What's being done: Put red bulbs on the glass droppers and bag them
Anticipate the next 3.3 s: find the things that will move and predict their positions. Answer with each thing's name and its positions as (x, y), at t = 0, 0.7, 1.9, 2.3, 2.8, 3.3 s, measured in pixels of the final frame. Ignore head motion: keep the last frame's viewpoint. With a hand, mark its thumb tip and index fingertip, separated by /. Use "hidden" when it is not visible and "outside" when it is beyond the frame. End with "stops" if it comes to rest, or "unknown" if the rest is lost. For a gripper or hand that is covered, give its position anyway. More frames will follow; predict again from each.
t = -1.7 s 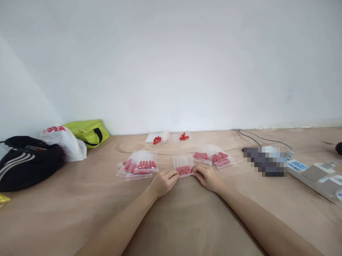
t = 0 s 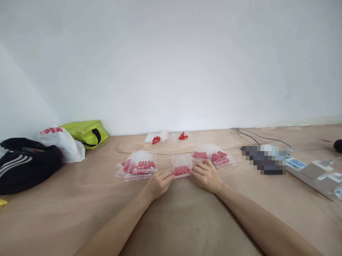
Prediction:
clear bag of red-bulb droppers: (182, 166) (173, 167) (154, 157) stops
clear bag of red-bulb droppers: (201, 153) (201, 153) (181, 164) stops
left hand: (175, 177)/(175, 181) (169, 169)/(169, 166) (180, 180)/(183, 174) (176, 174)/(180, 173) (173, 173)/(177, 173) (176, 174)/(179, 176)
right hand: (192, 172)/(191, 175) (190, 172)/(189, 168) (194, 170)/(193, 173) (192, 174)/(189, 170) (194, 169)/(192, 171) (185, 173)/(184, 174)

